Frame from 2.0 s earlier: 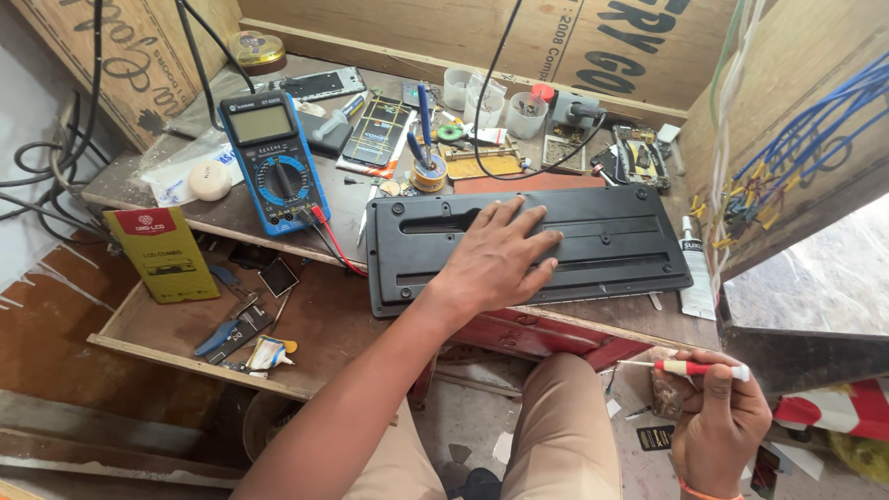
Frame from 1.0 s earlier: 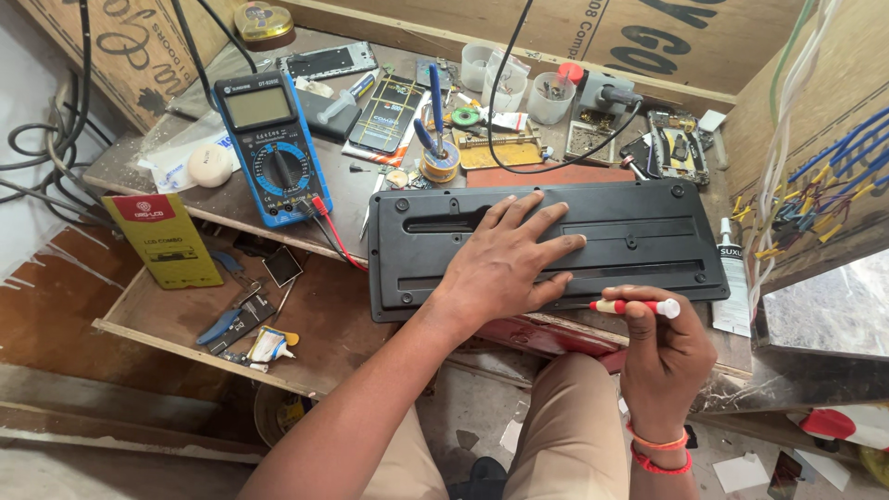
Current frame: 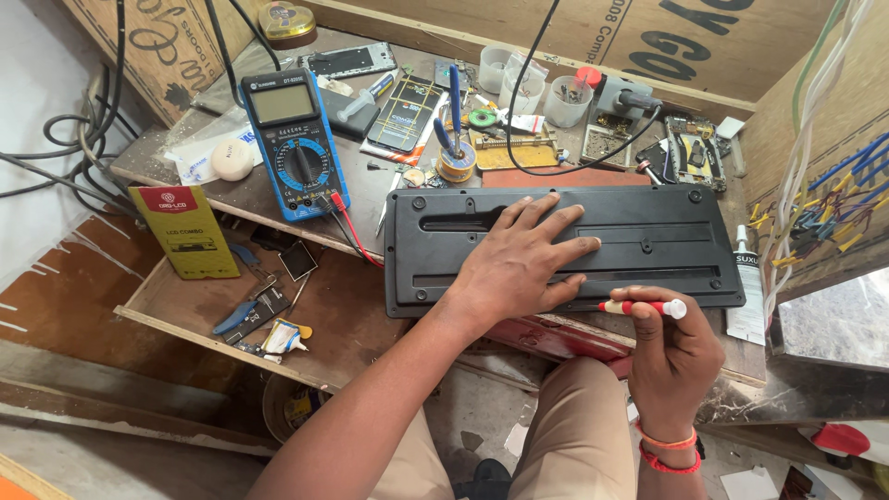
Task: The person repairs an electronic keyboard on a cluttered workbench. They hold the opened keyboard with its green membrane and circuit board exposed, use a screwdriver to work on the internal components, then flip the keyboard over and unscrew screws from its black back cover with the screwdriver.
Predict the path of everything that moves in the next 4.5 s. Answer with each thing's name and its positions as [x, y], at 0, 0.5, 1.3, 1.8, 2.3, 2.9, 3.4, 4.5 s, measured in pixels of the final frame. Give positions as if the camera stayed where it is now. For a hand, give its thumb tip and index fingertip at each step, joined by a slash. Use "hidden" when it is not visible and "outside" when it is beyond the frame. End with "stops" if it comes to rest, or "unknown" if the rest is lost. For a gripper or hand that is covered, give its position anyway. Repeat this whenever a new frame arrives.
red and white screwdriver: [635, 308] [630, 302] [610, 293] [598, 285] [599, 284] [605, 273] [596, 286] [602, 286]
left hand: [579, 285]/[593, 242] [580, 283]/[595, 241] [580, 283]/[594, 239] [581, 280]/[596, 238] [583, 282]/[595, 239] [550, 319]/[600, 235] stops
right hand: [641, 299]/[635, 295] [632, 291]/[630, 287] [603, 288]/[635, 286] [600, 295]/[621, 283] [604, 278]/[621, 272] [616, 281]/[632, 263] [603, 288]/[614, 276] [601, 282]/[625, 275]

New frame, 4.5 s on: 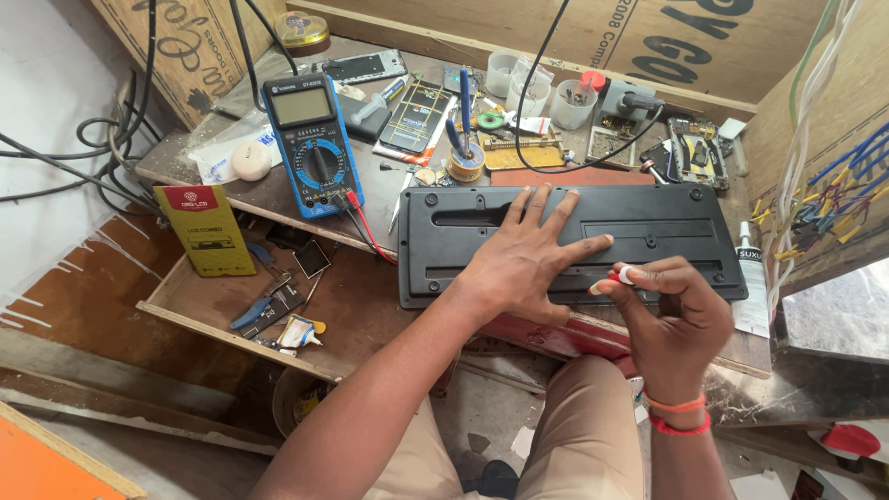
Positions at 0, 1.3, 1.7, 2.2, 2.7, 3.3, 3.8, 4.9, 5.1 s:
red and white screwdriver: [608, 282] [609, 277] [613, 281] [610, 279] [612, 282] [610, 282] [648, 281] [730, 290] [716, 282]
right hand: [607, 279]/[631, 271] [610, 271]/[632, 266] [622, 277]/[642, 273] [625, 273]/[642, 267] [622, 277]/[644, 271] [621, 284]/[643, 278] [677, 269]/[699, 277] [750, 282]/[789, 292] [735, 276]/[765, 283]

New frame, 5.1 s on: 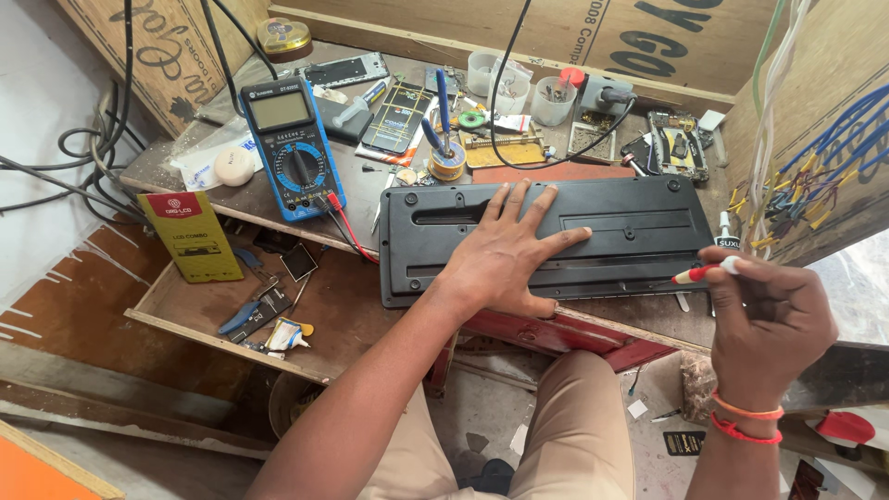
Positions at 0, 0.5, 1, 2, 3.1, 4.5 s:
black keyboard: [547, 239] [550, 240] [548, 240] [547, 241] [528, 247] [525, 245]
right hand: [714, 268]/[743, 273] [707, 266]/[744, 275] [701, 263]/[736, 269] [685, 259]/[737, 272] [688, 263]/[723, 266] [694, 271]/[715, 270]

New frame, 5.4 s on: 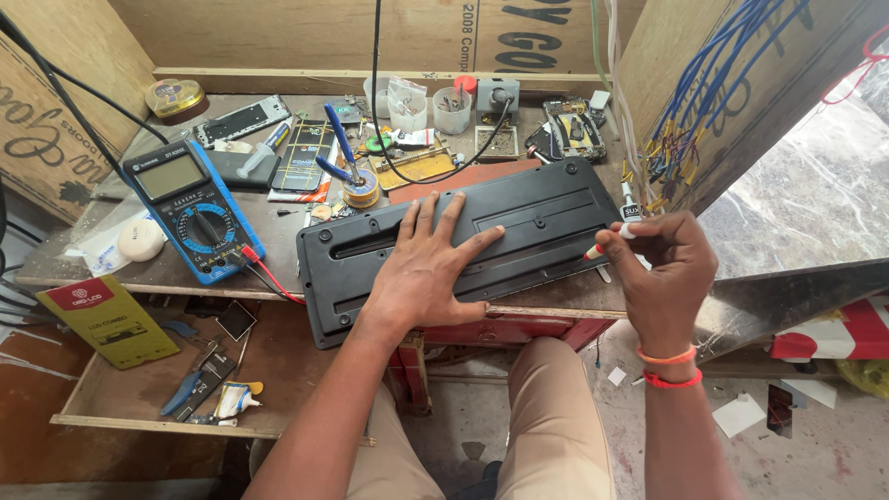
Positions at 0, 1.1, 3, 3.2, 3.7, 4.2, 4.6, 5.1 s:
red and white screwdriver: [603, 247] [693, 234] [637, 235] stops
black keyboard: [463, 249] [464, 252] [483, 241] stops
left hand: [479, 311]/[501, 227] [479, 316]/[502, 230] [334, 402]/[332, 393] [337, 401]/[337, 393] [316, 363]/[317, 356] [324, 339]/[324, 332] [329, 342]/[328, 334] [331, 350]/[332, 332]
right hand: [605, 233]/[632, 231] [698, 230]/[736, 234] [651, 238]/[640, 246] [654, 235]/[642, 246] [649, 237]/[642, 242] [642, 239]/[639, 240] stops

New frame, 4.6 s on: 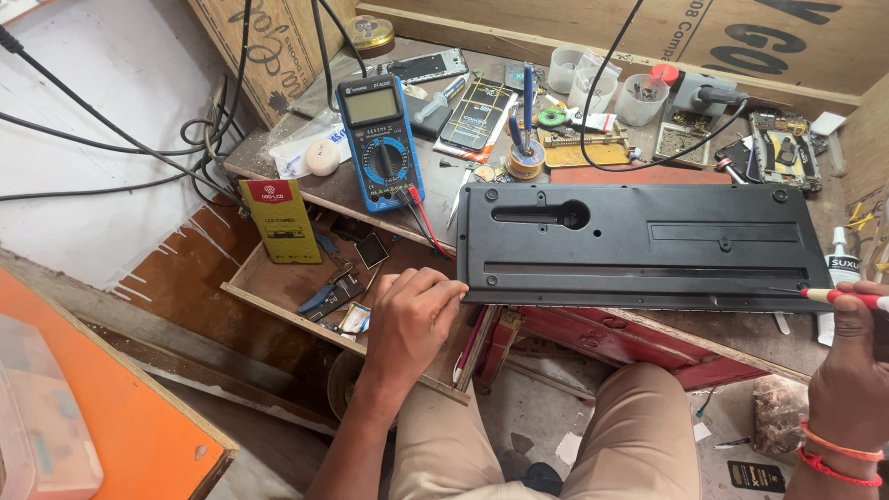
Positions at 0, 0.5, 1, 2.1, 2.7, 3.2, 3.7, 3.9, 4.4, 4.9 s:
red and white screwdriver: [833, 296] [834, 295] [833, 295] [552, 239] [502, 255] [501, 257] [488, 257] stops
left hand: [461, 295]/[463, 287] [459, 303]/[467, 287] [459, 304]/[465, 289] [467, 293]/[465, 284] [469, 290]/[465, 281] [468, 291]/[466, 282] [469, 294]/[467, 285] [472, 297]/[463, 278] [487, 294]/[465, 258] [484, 290]/[470, 261]
right hand: [848, 296]/[840, 296] [847, 297]/[839, 294] [846, 297]/[839, 297] [565, 237]/[596, 222] [507, 256]/[526, 238] [504, 256]/[524, 240] [484, 258]/[502, 242] [481, 260]/[490, 242] [482, 253]/[493, 234] [488, 252]/[501, 239]

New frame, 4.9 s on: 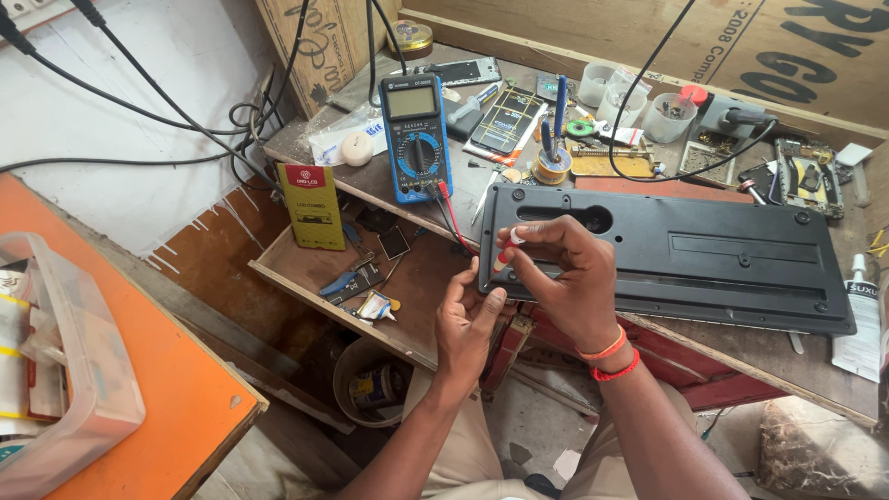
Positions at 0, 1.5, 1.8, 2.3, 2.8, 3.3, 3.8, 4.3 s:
right hand: [510, 252]/[524, 239] [488, 265]/[507, 247] [487, 265]/[510, 249] [490, 262]/[507, 245] [489, 264]/[508, 249] [488, 271]/[508, 249] [492, 264]/[510, 249] [488, 270]/[500, 254]

